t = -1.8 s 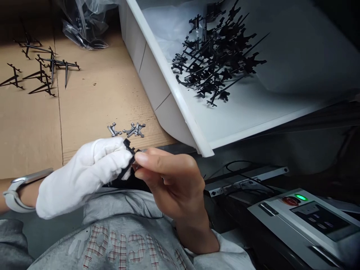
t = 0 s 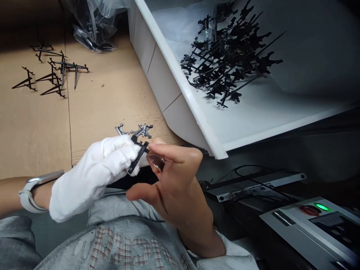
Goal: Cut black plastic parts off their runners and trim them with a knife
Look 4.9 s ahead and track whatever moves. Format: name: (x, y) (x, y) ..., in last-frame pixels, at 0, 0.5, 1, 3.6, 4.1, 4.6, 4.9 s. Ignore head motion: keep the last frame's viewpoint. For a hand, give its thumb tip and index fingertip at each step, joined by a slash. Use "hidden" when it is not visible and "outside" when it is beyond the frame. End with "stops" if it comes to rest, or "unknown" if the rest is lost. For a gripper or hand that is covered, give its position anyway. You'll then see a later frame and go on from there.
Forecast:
craft knife with cream handle: (157, 163) (148, 158) (144, 155) hidden hidden hidden (163, 151)
small black plastic bracket: (139, 153) (139, 153) (138, 151) hidden hidden (136, 147) (136, 143)
left hand: (140, 166)/(151, 174) (136, 160)/(151, 163) (128, 166)/(157, 156) unknown
right hand: (117, 189)/(142, 146) (116, 175)/(132, 158) (110, 162)/(134, 157) unknown

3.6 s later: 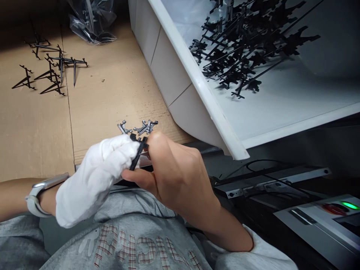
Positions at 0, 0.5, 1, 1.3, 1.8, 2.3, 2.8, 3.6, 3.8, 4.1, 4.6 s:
craft knife with cream handle: hidden hidden hidden (169, 153) (184, 147) (188, 148) (182, 152) (157, 156) (158, 156) (159, 155) (161, 154)
small black plastic bracket: hidden hidden (138, 149) (138, 144) (147, 148) (149, 144) (152, 143) (150, 145) (150, 145) (149, 148) (145, 142)

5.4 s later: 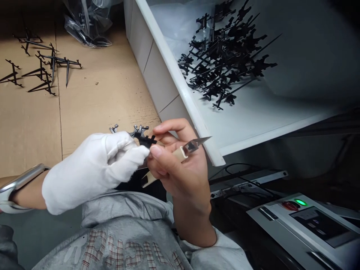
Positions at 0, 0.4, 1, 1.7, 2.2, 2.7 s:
craft knife with cream handle: (180, 154) (179, 146) (172, 150) (138, 143) (126, 133) (149, 145)
small black plastic bracket: (145, 141) (146, 138) (146, 137) (100, 89) (102, 93) (102, 93)
small black plastic bracket: (114, 129) (114, 129) (114, 129) (114, 129) (116, 130) (98, 147)
left hand: (147, 148)/(127, 166) (142, 150)/(119, 159) (139, 146)/(127, 154) (96, 87)/(90, 100) (94, 102)/(96, 106) unknown
right hand: (139, 148)/(157, 135) (144, 132)/(160, 141) (149, 133)/(159, 140) (129, 146)/(125, 139) (123, 139)/(120, 142) (129, 148)/(129, 151)

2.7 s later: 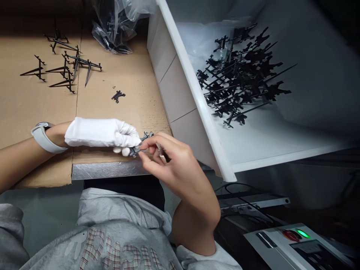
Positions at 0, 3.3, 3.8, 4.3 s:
craft knife with cream handle: (161, 152) (149, 151) stops
small black plastic bracket: (135, 151) hidden hidden (146, 143)
right hand: (140, 152)/(140, 156) (144, 160)/(146, 141) (145, 157)/(145, 142) (144, 159)/(146, 147)

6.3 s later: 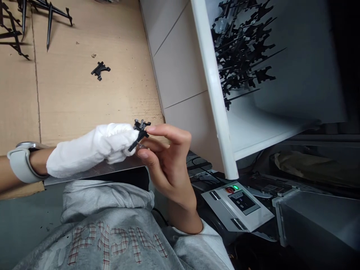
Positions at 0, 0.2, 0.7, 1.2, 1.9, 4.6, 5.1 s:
craft knife with cream handle: (142, 147) (142, 147) (144, 146) (158, 148) (157, 150) (159, 146) (151, 153)
small black plastic bracket: (138, 138) (139, 139) (139, 140) (140, 136) (142, 143) (95, 64) (95, 64)
small black plastic bracket: (138, 124) (138, 124) (138, 124) (138, 124) (138, 124) (134, 137) (131, 142)
left hand: (125, 141)/(142, 143) (134, 141)/(133, 150) (119, 147)/(131, 150) (139, 137)/(127, 146) (135, 144)/(121, 149) unknown
right hand: (136, 152)/(143, 134) (134, 155)/(147, 136) (133, 155)/(146, 135) (152, 147)/(152, 135) (139, 150)/(143, 142) (128, 147)/(127, 130) (148, 149)/(141, 118)

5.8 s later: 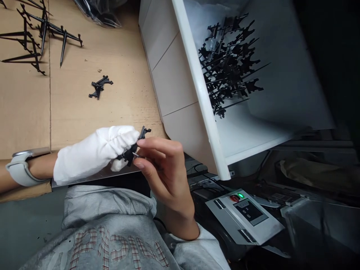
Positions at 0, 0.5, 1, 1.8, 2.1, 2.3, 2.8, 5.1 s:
craft knife with cream handle: (139, 157) (136, 154) (135, 153) (130, 151) (130, 149) (131, 152) (131, 152) (149, 161)
small black plastic bracket: (129, 154) (128, 151) (127, 151) (124, 148) (124, 147) (125, 152) (126, 152) (129, 152)
left hand: (141, 137)/(122, 151) (142, 133)/(118, 146) (132, 143)/(121, 150) (123, 137)/(120, 147) (122, 137)/(118, 146) (124, 140)/(119, 148) (128, 143)/(119, 148) (136, 135)/(118, 147)
right hand: (128, 163)/(135, 145) (127, 159)/(135, 142) (126, 160)/(133, 140) (124, 157)/(128, 141) (126, 156)/(127, 140) (128, 156)/(128, 146) (126, 159)/(130, 147) (126, 159)/(135, 150)

